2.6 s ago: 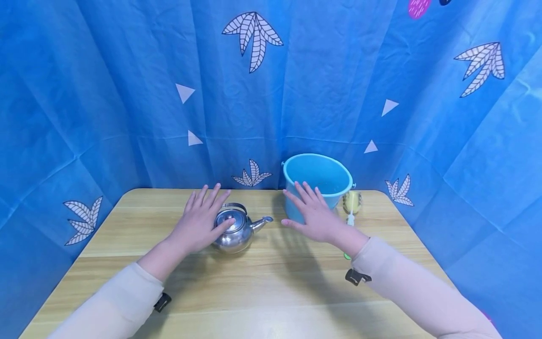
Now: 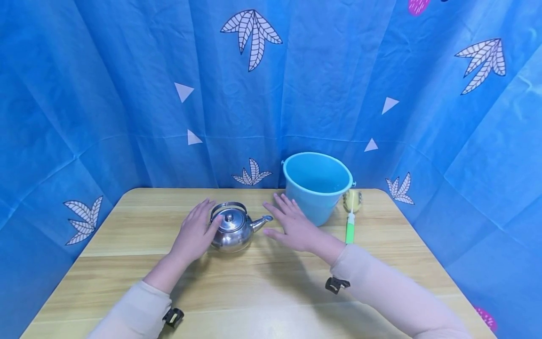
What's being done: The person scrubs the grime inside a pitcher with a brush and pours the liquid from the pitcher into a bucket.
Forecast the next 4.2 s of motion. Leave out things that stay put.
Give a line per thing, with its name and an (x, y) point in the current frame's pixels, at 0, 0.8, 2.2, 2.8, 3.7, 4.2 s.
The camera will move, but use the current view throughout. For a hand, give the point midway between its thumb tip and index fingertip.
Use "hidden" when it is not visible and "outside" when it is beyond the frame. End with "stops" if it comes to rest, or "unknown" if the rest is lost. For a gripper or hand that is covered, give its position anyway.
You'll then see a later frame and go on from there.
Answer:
right hand: (260, 217) (252, 217) (236, 216) (228, 217) (221, 216) (220, 219)

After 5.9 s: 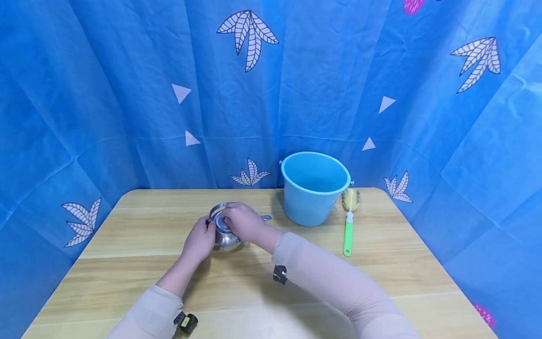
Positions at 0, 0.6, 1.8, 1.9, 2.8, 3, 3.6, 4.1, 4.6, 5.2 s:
round steel teapot lid: (227, 221) (228, 219) (231, 220) (232, 220) (246, 224) (250, 225) (262, 229) (272, 231) (284, 233) (295, 237)
right hand: (219, 219) (221, 216) (225, 219) (226, 220) (240, 223) (243, 224) (254, 229) (266, 233) (277, 233) (290, 237)

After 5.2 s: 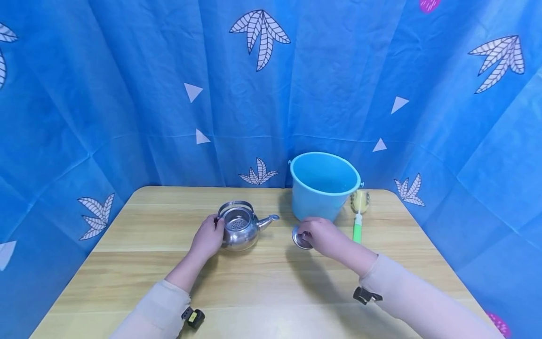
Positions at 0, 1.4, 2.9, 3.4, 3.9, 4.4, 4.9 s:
round steel teapot lid: (303, 237) (324, 245) (327, 260) stops
right hand: (298, 237) (321, 247) (322, 261) (322, 261) (321, 260) (321, 257) (318, 252)

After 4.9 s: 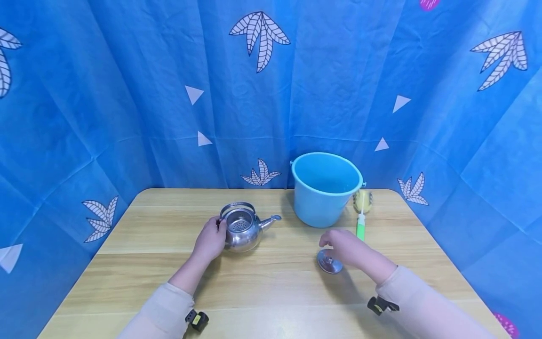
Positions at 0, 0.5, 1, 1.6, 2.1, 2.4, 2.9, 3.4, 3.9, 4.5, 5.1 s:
right hand: (320, 252) (316, 249) (308, 246) (296, 241) (287, 236) (282, 233) (275, 231) (268, 229) (263, 227) (255, 226) (248, 226)

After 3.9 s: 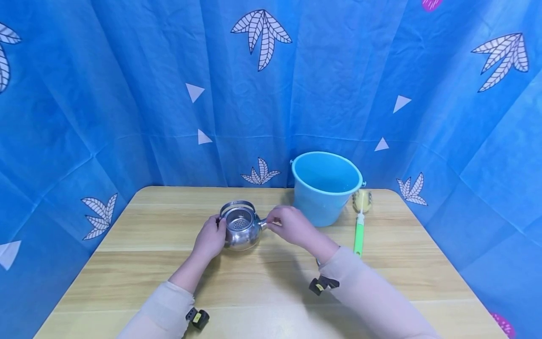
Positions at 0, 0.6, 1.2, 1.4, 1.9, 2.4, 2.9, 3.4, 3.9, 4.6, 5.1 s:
right hand: (263, 226) (255, 224) (248, 225) (246, 225) (241, 228) (238, 231) (235, 231) (233, 231) (229, 230) stops

